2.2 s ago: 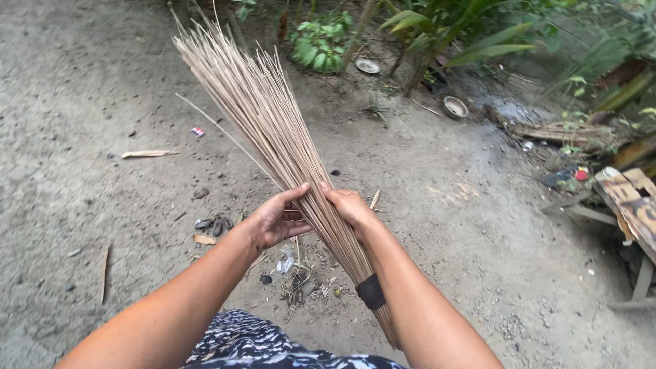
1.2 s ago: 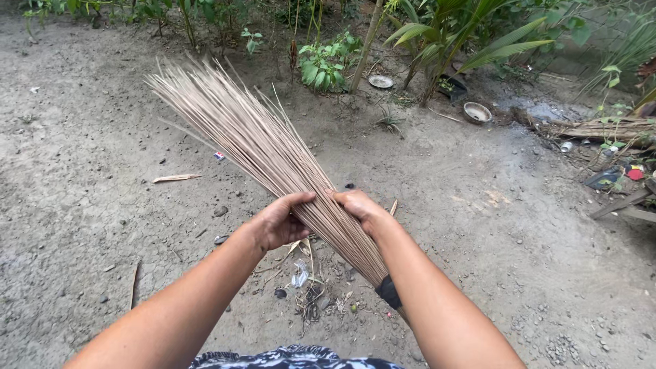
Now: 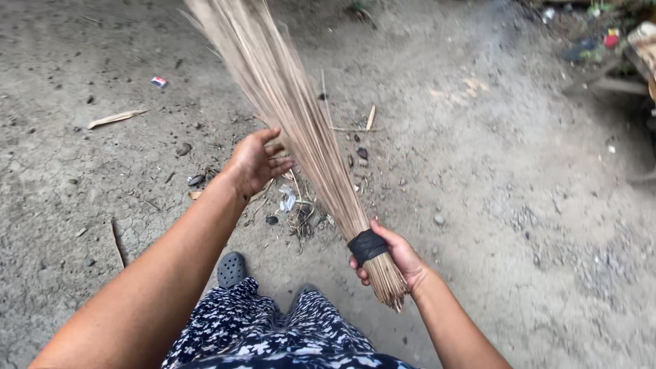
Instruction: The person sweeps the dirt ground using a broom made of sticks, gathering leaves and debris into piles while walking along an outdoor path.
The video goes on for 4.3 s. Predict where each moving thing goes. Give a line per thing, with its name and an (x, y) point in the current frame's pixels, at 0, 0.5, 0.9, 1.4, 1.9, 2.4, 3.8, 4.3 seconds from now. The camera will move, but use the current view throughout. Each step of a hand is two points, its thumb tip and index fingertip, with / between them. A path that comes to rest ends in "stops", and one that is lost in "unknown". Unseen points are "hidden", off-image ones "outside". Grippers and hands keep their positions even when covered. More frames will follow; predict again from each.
stick broom with black binding: (308, 144) (367, 263) (225, 198) (270, 235) (335, 204) (264, 160) (345, 153) (363, 159)
long pale dry leaf: (117, 118) (117, 118) (117, 118) (75, 93) (92, 119) stops
left hand: (274, 130)/(283, 135) (195, 155)/(206, 161) (186, 119)/(198, 126) (168, 124)/(181, 131) (188, 115)/(201, 123) (234, 107)/(241, 115) (269, 103)/(274, 110) (223, 88)/(231, 96)
right hand: (376, 221)/(354, 245) (374, 258)/(359, 253) (251, 210)/(235, 229) (280, 236)/(262, 242) (347, 211)/(331, 225) (292, 163)/(279, 178) (346, 147)/(336, 158) (369, 152)/(353, 161)

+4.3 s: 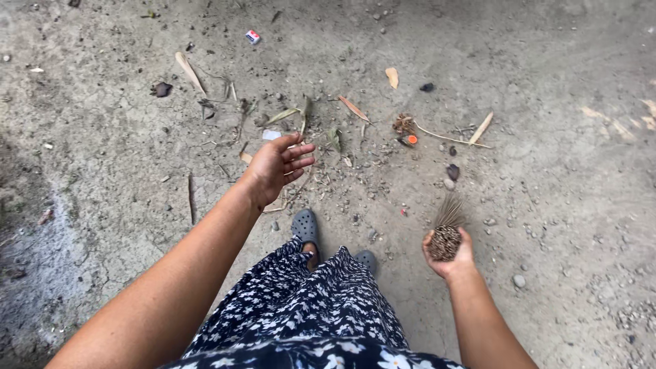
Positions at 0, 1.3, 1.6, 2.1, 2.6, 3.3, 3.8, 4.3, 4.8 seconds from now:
stick broom with black binding: (446, 230) (330, 115) (416, 146) (430, 102) (467, 128) (521, 119) (622, 178) (583, 152) (577, 135)
orange bottle cap: (412, 139) (412, 139) (412, 139) (360, 117) (342, 118) stops
left hand: (293, 137)/(303, 139) (229, 77)/(239, 81) (221, 84)/(232, 87) (320, 55)/(324, 62) (435, 40)/(428, 47) (480, 42)/(469, 51) (530, 48)/(518, 58) (555, 42)/(540, 52) (517, 41)/(505, 51)
right hand: (457, 223)/(431, 228) (359, 132)/(342, 152) (420, 130)/(406, 140) (468, 124)/(445, 139) (479, 123)/(464, 139) (524, 110)/(508, 125) (642, 190)/(615, 199) (633, 187)/(592, 191) (589, 128)/(570, 140)

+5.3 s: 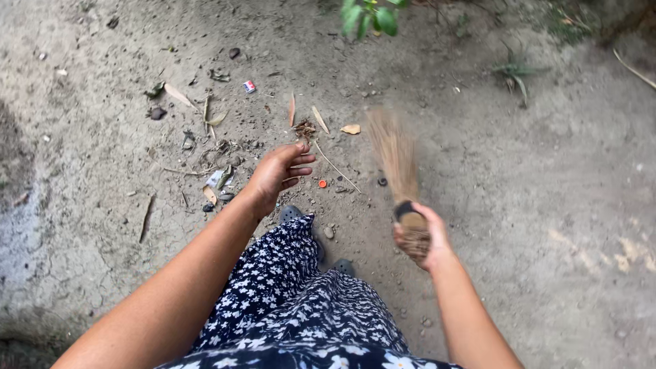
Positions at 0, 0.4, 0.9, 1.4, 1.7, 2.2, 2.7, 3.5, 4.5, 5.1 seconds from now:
stick broom with black binding: (404, 187) (402, 190) (345, 111) (276, 76) (355, 63) (247, 21) (238, 5) (280, 106) (185, 77) (231, 20)
white plastic strip: (217, 178) (217, 178) (217, 178) (217, 178) (217, 178) (217, 178) (217, 178) (217, 178) hidden (145, 111)
short yellow-orange leaf: (351, 129) (351, 129) (337, 121) (292, 72) (265, 44) outside stops
left hand: (301, 146)/(310, 149) (252, 112)/(263, 118) (224, 65)/(237, 73) (205, 55)/(220, 63) (204, 42)/(217, 49) (196, 31)/(207, 38) (215, 84)/(217, 91) (318, 150)/(311, 159) (295, 116)/(292, 127) (245, 86)/(247, 96)
right hand: (416, 202)/(402, 216) (411, 178)/(393, 183) (365, 119)/(353, 135) (293, 71)/(288, 89) (363, 57)/(357, 75) (257, 11)/(266, 26) (253, 14)/(263, 25) (253, 76)/(257, 86) (171, 72)/(185, 84) outside/(220, 18)

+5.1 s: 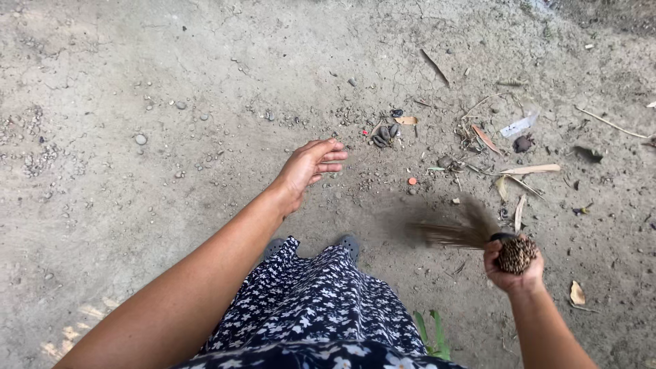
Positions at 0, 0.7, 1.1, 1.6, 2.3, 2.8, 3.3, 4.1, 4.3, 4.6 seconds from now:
stick broom with black binding: (485, 238) (470, 184) (332, 162) (466, 172) (374, 103) (373, 74) (573, 93) (563, 49) (521, 60) (523, 85)
orange bottle cap: (412, 181) (431, 181) hidden hidden hidden hidden hidden hidden hidden hidden
white plastic strip: (519, 126) (519, 120) (519, 120) (519, 120) (519, 120) (519, 120) (519, 120) (526, 121) (527, 121) (540, 117)
long pale dry leaf: (531, 169) (531, 169) (531, 169) (531, 169) (531, 169) (524, 88) (572, 139) (604, 174) stops
left hand: (332, 141)/(344, 148) (295, 128)/(309, 136) (256, 135)/(274, 141) (244, 119)/(264, 127) (216, 31)/(235, 47) outside/(318, 11) outside/(399, 12) outside outside outside
right hand: (520, 236)/(495, 229) (501, 180)/(479, 171) (361, 162)/(340, 172) (483, 170)/(463, 165) (411, 102)/(397, 99) (401, 73)/(382, 85) (551, 85)/(535, 90) (577, 46)/(550, 44) (554, 64)/(527, 68) (543, 79)/(528, 81)

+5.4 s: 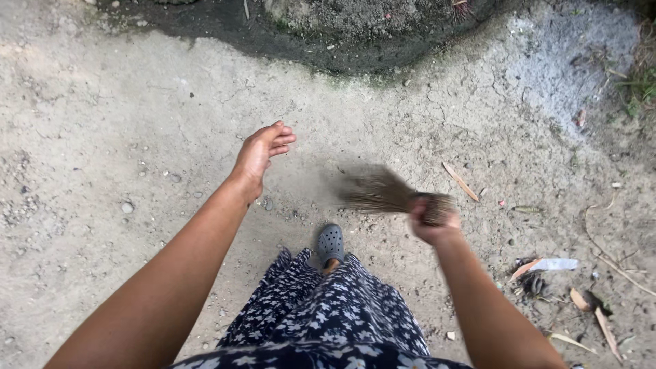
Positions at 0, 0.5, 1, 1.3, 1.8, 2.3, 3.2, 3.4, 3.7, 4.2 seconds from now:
stick broom with black binding: (400, 199) (398, 166) (566, 190) (631, 193) outside (598, 91) (655, 94) outside outside outside
left hand: (278, 124)/(291, 134) (336, 101)/(343, 111) (440, 86)/(434, 101) (567, 69)/(548, 81) (646, 59)/(625, 79) outside outside outside outside outside
right hand: (444, 208)/(426, 200) (412, 171)/(392, 178) (599, 195)/(581, 199) (653, 208)/(618, 210) outside (632, 102)/(603, 100) outside outside outside outside

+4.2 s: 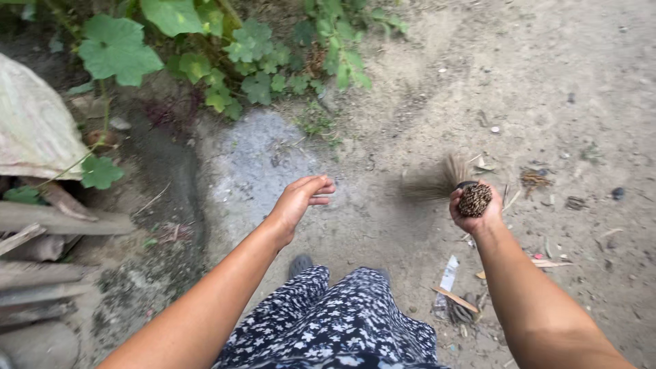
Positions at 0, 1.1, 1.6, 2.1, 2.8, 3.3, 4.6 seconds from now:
stick broom with black binding: (458, 189) (532, 164) outside outside outside outside (499, 364)
left hand: (322, 179)/(331, 182) (531, 186)/(540, 210) (632, 296)/(610, 326) outside outside outside (620, 199)/(606, 210)
right hand: (481, 180)/(467, 186) (437, 303)/(480, 305) (613, 325)/(584, 328) outside outside outside outside/(499, 348)

